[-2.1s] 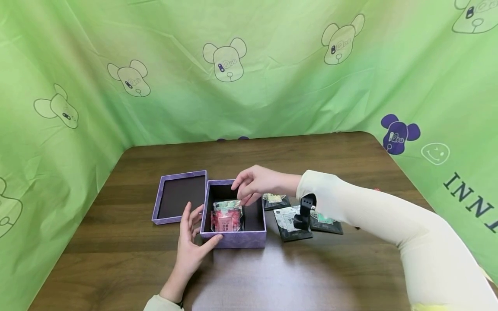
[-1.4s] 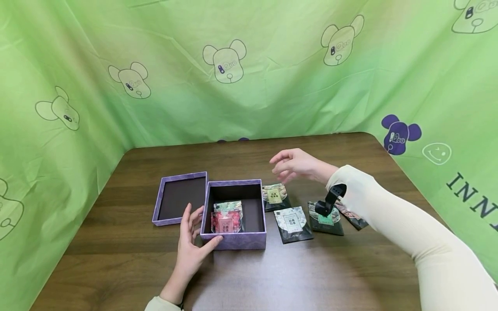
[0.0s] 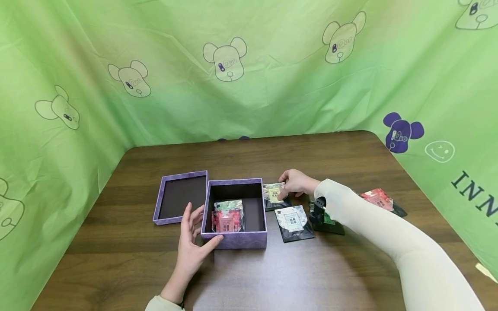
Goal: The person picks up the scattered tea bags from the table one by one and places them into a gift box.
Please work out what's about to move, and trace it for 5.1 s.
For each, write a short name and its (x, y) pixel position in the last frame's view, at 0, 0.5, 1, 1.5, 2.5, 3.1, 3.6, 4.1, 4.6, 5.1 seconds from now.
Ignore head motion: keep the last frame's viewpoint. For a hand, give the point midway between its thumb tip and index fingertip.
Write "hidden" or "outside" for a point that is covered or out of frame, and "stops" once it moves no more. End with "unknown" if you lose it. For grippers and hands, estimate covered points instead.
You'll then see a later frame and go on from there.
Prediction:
yellow-label tea bag: (275, 196) (276, 193) (281, 189) (280, 184) (263, 172) (241, 200) (229, 212) (227, 220) stops
right hand: (292, 192) (296, 186) (302, 179) (301, 171) (288, 161) (264, 186) (252, 199) (248, 203) (253, 196) (283, 177)

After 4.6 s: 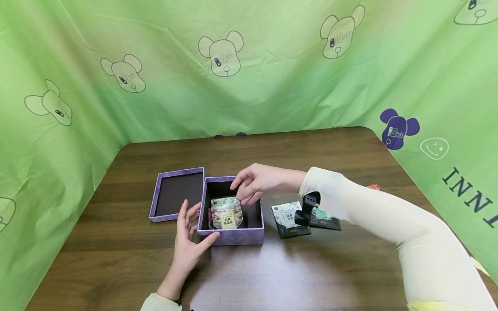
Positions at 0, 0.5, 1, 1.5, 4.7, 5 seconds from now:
red tea bag: (374, 187) (374, 187) (374, 187) (374, 187) (347, 178) (327, 178)
right hand: (249, 194) (280, 174) (319, 170) (357, 171) (375, 174) (356, 173)

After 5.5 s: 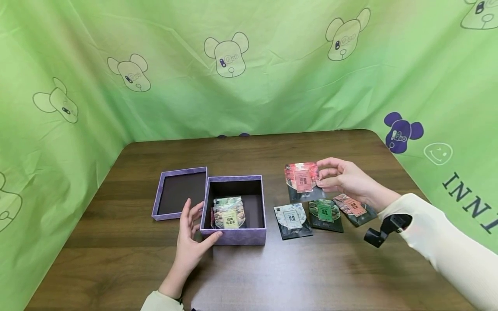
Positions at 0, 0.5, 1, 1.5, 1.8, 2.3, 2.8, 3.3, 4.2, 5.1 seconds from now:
red tea bag: (303, 181) (271, 187) (245, 192) (230, 205) (226, 211) (226, 215) stops
right hand: (330, 176) (295, 175) (271, 182) (253, 193) (247, 203) (246, 206) (251, 198) (254, 189) (305, 179) (364, 182)

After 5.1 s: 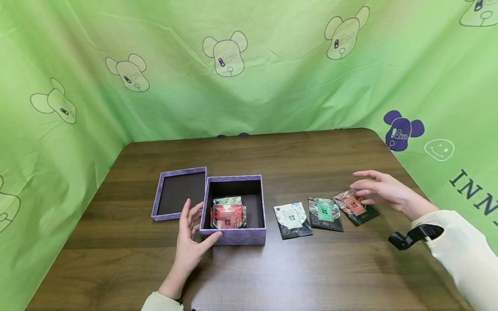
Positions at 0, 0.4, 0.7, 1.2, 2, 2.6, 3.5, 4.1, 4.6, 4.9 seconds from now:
pink-label tea bag: (356, 207) (356, 207) (355, 206) (355, 205) (346, 187) (335, 186) (311, 190) (276, 192) (250, 190) (236, 195)
right hand: (365, 181) (370, 190) (367, 196) (371, 194) (368, 180) (359, 178) (333, 181) (299, 182) (274, 179) (263, 181)

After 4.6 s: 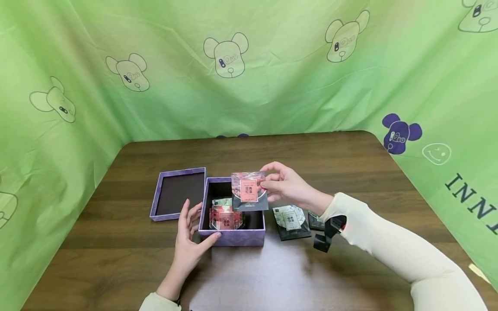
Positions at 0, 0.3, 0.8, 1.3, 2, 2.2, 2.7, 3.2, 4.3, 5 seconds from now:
pink-label tea bag: (249, 191) (236, 195) (225, 208) (223, 216) stops
green-label tea bag: (317, 221) (317, 221) (317, 221) (317, 221) (317, 221) (317, 221) (317, 221) (317, 221) (324, 216) (326, 215)
right hand: (274, 180) (262, 182) (250, 193) (246, 205) (243, 203) (244, 198) (277, 181) (314, 183) (337, 207) (346, 206)

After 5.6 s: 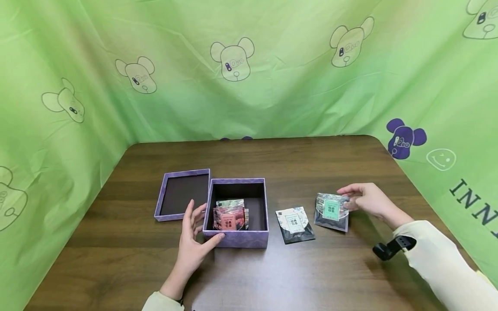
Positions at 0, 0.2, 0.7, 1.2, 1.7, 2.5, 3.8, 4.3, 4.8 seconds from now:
green-label tea bag: (331, 212) (332, 209) (329, 204) (319, 195) (308, 186) (280, 181) (230, 211) (232, 219) (233, 219)
right hand: (354, 200) (356, 198) (353, 193) (344, 184) (332, 174) (305, 169) (252, 199) (250, 210) (262, 198)

